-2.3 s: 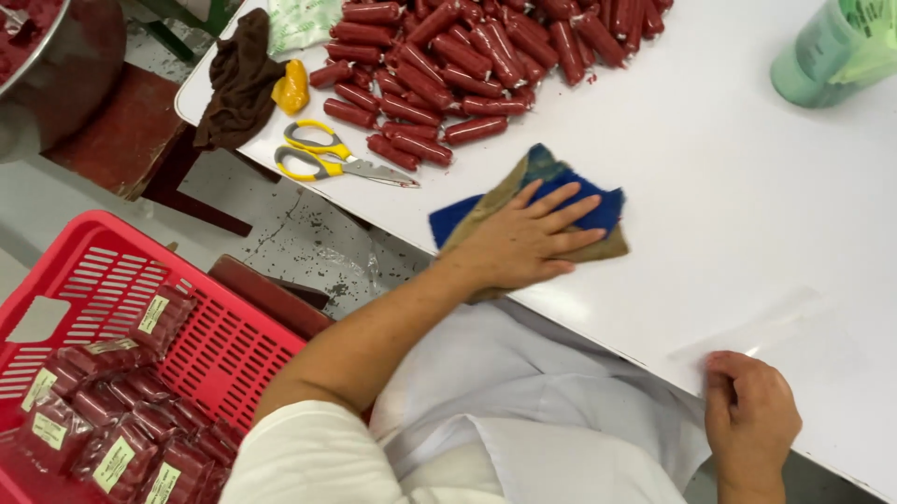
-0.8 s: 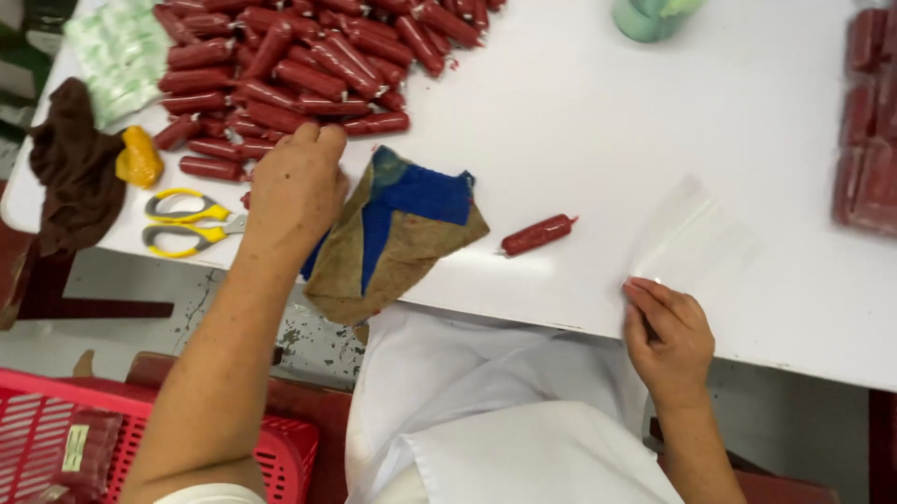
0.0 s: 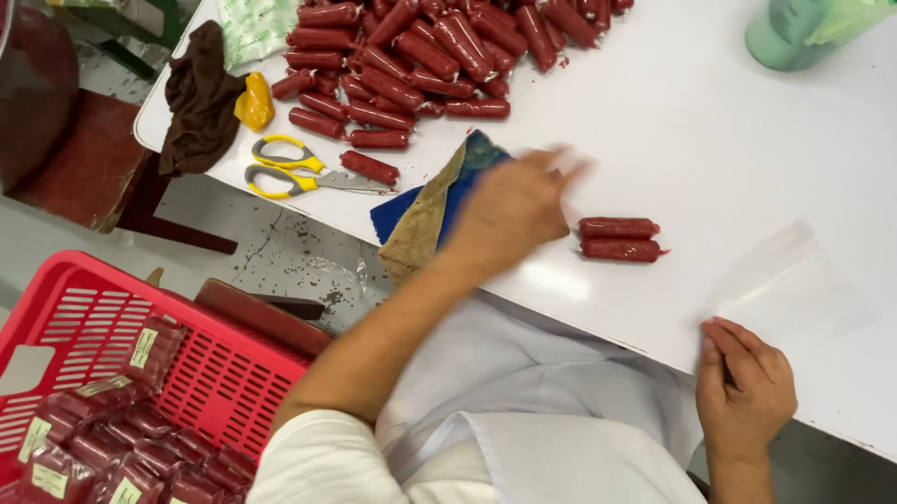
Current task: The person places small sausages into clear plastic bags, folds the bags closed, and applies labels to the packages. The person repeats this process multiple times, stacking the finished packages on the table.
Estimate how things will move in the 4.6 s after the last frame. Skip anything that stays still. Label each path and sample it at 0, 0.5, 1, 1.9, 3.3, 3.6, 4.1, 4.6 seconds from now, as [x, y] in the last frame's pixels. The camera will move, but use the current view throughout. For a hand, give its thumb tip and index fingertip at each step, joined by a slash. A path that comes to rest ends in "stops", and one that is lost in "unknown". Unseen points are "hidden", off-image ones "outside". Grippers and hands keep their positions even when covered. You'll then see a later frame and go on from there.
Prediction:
clear plastic bag: [778, 283] [786, 286] [811, 300] [778, 287] [774, 273] [786, 307] [820, 272] [750, 266]
small red sausage: [621, 249] [621, 249] [621, 249] [621, 249] [668, 381] hidden hidden hidden
small red sausage: [617, 227] [617, 227] [617, 227] [617, 227] [678, 355] [667, 334] [659, 287] hidden
small red sausage: [369, 168] [504, 157] [739, 246] [619, 220] [693, 340] hidden hidden hidden
small red sausage: [378, 139] [378, 139] [378, 139] [375, 137] [694, 328] hidden hidden hidden
left hand: [557, 219]/[588, 165] [487, 175]/[492, 151] [737, 224]/[746, 199] [426, 142]/[446, 122] [662, 368]/[721, 322] [654, 359]/[692, 297] [682, 306]/[701, 250] [691, 332]/[752, 273]
right hand: [717, 335]/[712, 326] [720, 334]/[715, 319] [736, 338]/[734, 326] [714, 333]/[719, 321] [691, 339]/[700, 285] [707, 359]/[704, 283] [692, 322]/[695, 262] [686, 339]/[706, 269]

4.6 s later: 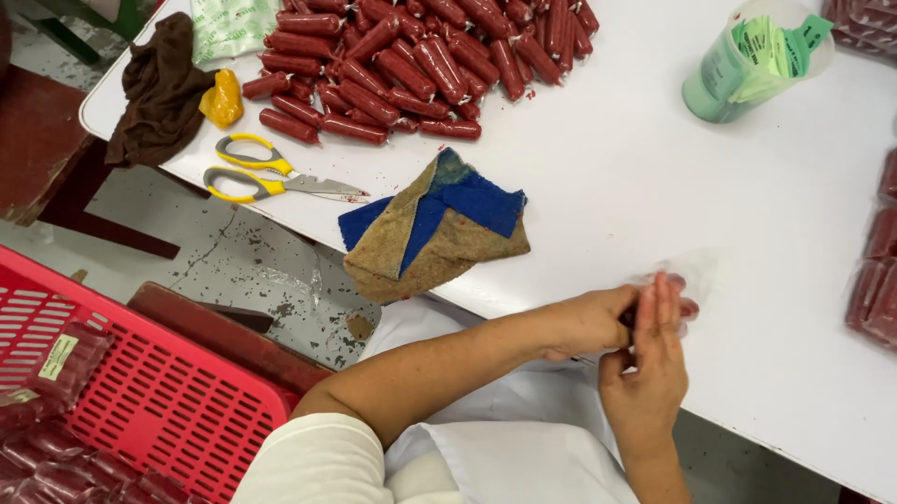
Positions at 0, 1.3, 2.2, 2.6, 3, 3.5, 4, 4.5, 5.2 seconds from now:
clear plastic bag: [687, 287] [635, 278] [609, 283] [610, 286] [652, 278] [676, 273] [655, 307] [656, 301] [658, 294]
small red sausage: hidden [632, 320] [625, 323] [624, 323] [640, 314] [692, 311] [684, 313] [696, 296] [687, 301]
small red sausage: hidden [629, 301] [624, 301] [623, 299] [640, 297] [685, 292] [672, 297] [681, 283] [674, 284]
small red sausage: hidden [630, 269] [626, 270] [626, 271] [639, 261] [662, 260] [640, 277] [638, 272] [646, 258]
small red sausage: hidden [656, 250] [651, 251] [658, 253] [682, 245] [711, 243] [662, 272] [657, 272] [668, 247]
small red sausage: [450, 127] [450, 127] [489, 163] [559, 282] [639, 279] [685, 277] [667, 291] [671, 280] [673, 271]
left hand: [637, 345]/[688, 294] [617, 322]/[633, 284] [482, 171]/[484, 158] [540, 289]/[542, 270] [606, 285]/[621, 277] [602, 286]/[613, 235] [583, 310]/[594, 300] [587, 325]/[576, 324] [610, 297]/[650, 277]
right hand: [633, 352]/[651, 287] [667, 293]/[675, 277] [669, 299]/[668, 264] [667, 300]/[670, 264] [711, 279]/[731, 238] [600, 323]/[670, 276] [655, 370]/[681, 304] [668, 317]/[674, 275] [654, 359]/[669, 340]

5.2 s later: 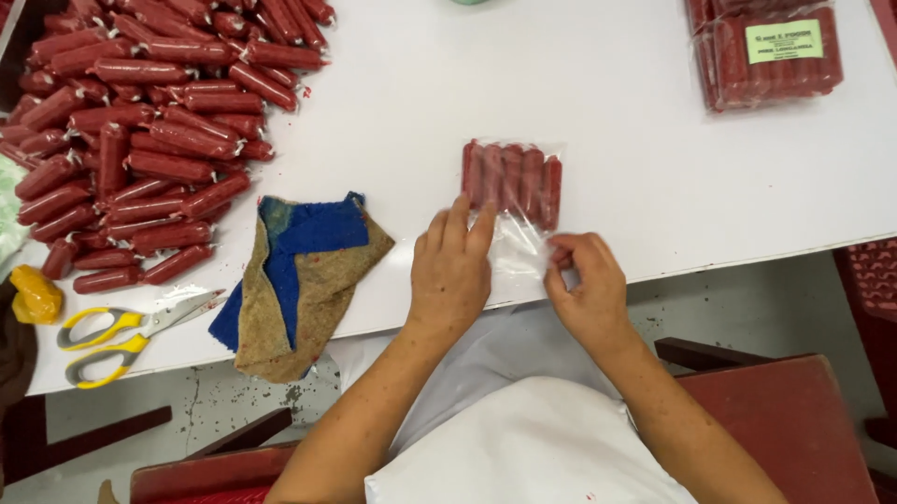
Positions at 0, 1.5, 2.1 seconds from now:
small red sausage: [551, 192] [529, 253] [532, 250]
small red sausage: [531, 185] [529, 234] [531, 231]
small red sausage: [492, 178] [533, 192] [533, 191]
small red sausage: [472, 174] [535, 174] [536, 172]
small red sausage: [512, 181] [533, 212] [534, 209]
left hand: [474, 241]/[486, 206] [496, 199]/[445, 161] [433, 207]/[423, 128]
right hand: [551, 265]/[549, 242] [525, 244]/[526, 197] [507, 258]/[528, 176]

